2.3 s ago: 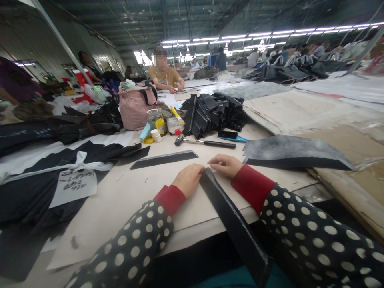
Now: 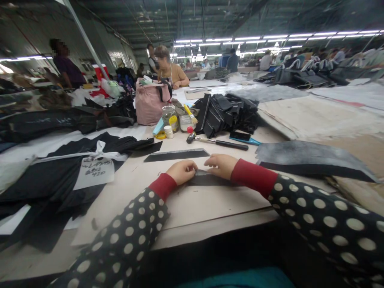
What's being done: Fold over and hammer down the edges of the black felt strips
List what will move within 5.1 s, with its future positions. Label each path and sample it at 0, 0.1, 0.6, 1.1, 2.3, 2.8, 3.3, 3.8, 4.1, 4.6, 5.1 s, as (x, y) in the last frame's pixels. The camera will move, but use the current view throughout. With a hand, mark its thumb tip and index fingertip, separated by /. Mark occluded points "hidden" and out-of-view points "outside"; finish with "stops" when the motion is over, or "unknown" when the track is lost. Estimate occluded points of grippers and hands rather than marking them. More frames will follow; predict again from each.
black felt strip: (221, 179) (222, 179) (234, 178) (226, 180) (229, 178) (230, 178) (232, 177) (232, 178) (228, 178) (229, 177) (231, 177)
mallet with black handle: (216, 142) (216, 142) (216, 142) (216, 142) (240, 177) (251, 171) (277, 175) (284, 183) (254, 182) (226, 174) (216, 176)
left hand: (194, 172)/(198, 171) (195, 172)/(198, 171) (193, 172)/(198, 173) (191, 174)/(199, 177) (196, 176)/(200, 176) (196, 175)/(200, 176) (197, 175)/(201, 176) (196, 176)/(201, 176) (193, 172)/(198, 165) (191, 173)/(195, 171) (185, 167)/(190, 168)
right hand: (211, 170)/(206, 166) (207, 173)/(202, 171) (206, 173)/(202, 174) (213, 165)/(209, 166) (265, 195)/(252, 182) (278, 196)/(263, 180) (311, 203)/(294, 185) (320, 207)/(303, 188) (287, 204)/(272, 188) (250, 191)/(239, 178) (239, 197)/(226, 183)

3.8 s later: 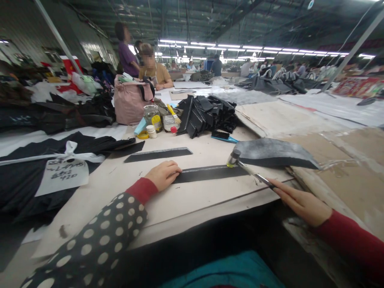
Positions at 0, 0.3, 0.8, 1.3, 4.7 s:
black felt strip: (211, 173) (208, 173) (209, 172) (211, 172) (201, 125)
mallet with black handle: (254, 174) (230, 175) (206, 170) (196, 172) (203, 145)
left hand: (178, 173)/(183, 173) (175, 170)/(180, 163) (173, 171)/(177, 169) (167, 166)/(173, 167) (214, 116)/(214, 94)
right hand: (279, 190)/(268, 177) (255, 191)/(245, 179) (225, 183)/(217, 172) (216, 189)/(205, 178) (275, 159)/(256, 149)

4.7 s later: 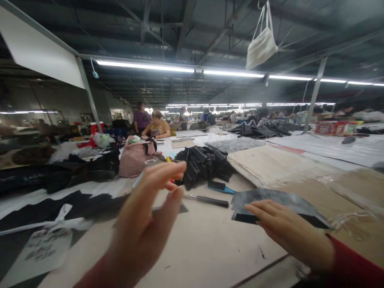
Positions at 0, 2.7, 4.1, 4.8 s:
black felt strip: (179, 209) (156, 213) hidden hidden
black felt strip: (279, 218) (181, 240) (173, 244) (177, 239)
left hand: (189, 200)/(190, 180) (139, 220)/(142, 209) unknown
right hand: (269, 223)/(248, 211) (135, 273)/(140, 267) (205, 230)/(207, 235) (207, 226)/(210, 226)

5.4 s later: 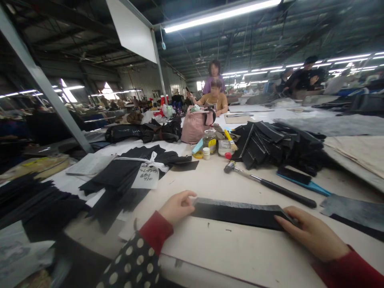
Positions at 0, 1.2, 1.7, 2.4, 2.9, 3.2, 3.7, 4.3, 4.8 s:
black felt strip: (236, 214) (233, 211) (241, 212) (227, 209) stops
left hand: (193, 209)/(197, 198) (193, 207)/(197, 211) (212, 207)/(210, 215) (274, 222)/(289, 225) (275, 223)/(291, 223) (275, 223)/(290, 223) (277, 221)/(289, 221) (289, 232)/(292, 226) (281, 223)/(282, 222)
right hand: (276, 219)/(283, 223) (276, 218)/(284, 226) (287, 223)/(282, 224) (298, 215)/(295, 223) (295, 224)/(292, 225) (301, 230)/(288, 225) (299, 232)/(287, 228) (308, 239)/(294, 236) (308, 240)/(295, 236)

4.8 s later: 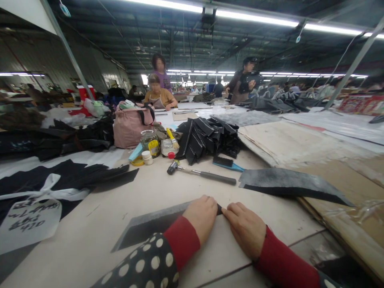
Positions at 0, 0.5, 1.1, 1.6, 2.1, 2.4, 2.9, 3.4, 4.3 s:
black felt strip: (168, 220) (166, 216) (170, 215) (171, 215) (170, 214) (170, 212) (192, 213) (195, 212) (191, 214)
left hand: (214, 212)/(216, 210) (210, 209)/(209, 194) (209, 210)/(206, 197) (200, 201)/(204, 199) (200, 203)/(203, 204) (200, 208)/(203, 208) (195, 200)/(200, 200) (196, 201)/(201, 202) (184, 207)/(192, 205)
right hand: (232, 218)/(225, 218) (237, 216)/(226, 218) (209, 200)/(212, 200) (215, 199)/(209, 198) (218, 202)/(210, 204) (215, 204)/(210, 208) (213, 200)/(212, 201) (215, 201)/(205, 200) (205, 206)/(195, 203)

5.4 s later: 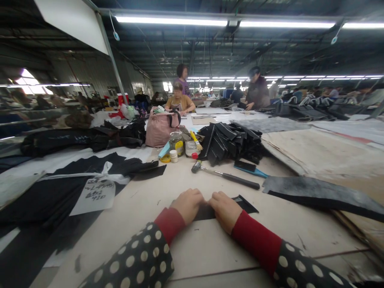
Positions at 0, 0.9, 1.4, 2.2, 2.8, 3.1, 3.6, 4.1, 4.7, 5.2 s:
black felt strip: (208, 211) (206, 211) (207, 211) (204, 217) (219, 238) (219, 236) (219, 239) (221, 239) (219, 242) (219, 244)
left hand: (198, 203)/(205, 206) (186, 205)/(195, 207) (177, 207)/(186, 206) (178, 211)/(182, 195) (196, 203)/(197, 196) (202, 212)/(198, 184) (195, 203)/(196, 187) (196, 202)/(198, 190) (190, 201)/(197, 201) (185, 204)/(191, 208)
right hand: (216, 207)/(209, 208) (201, 209)/(199, 212) (200, 208)/(188, 207) (224, 225)/(215, 217) (204, 205)/(200, 201) (205, 202)/(200, 195) (204, 202)/(199, 194) (204, 211)/(198, 196) (207, 203)/(200, 201) (206, 205)/(201, 207)

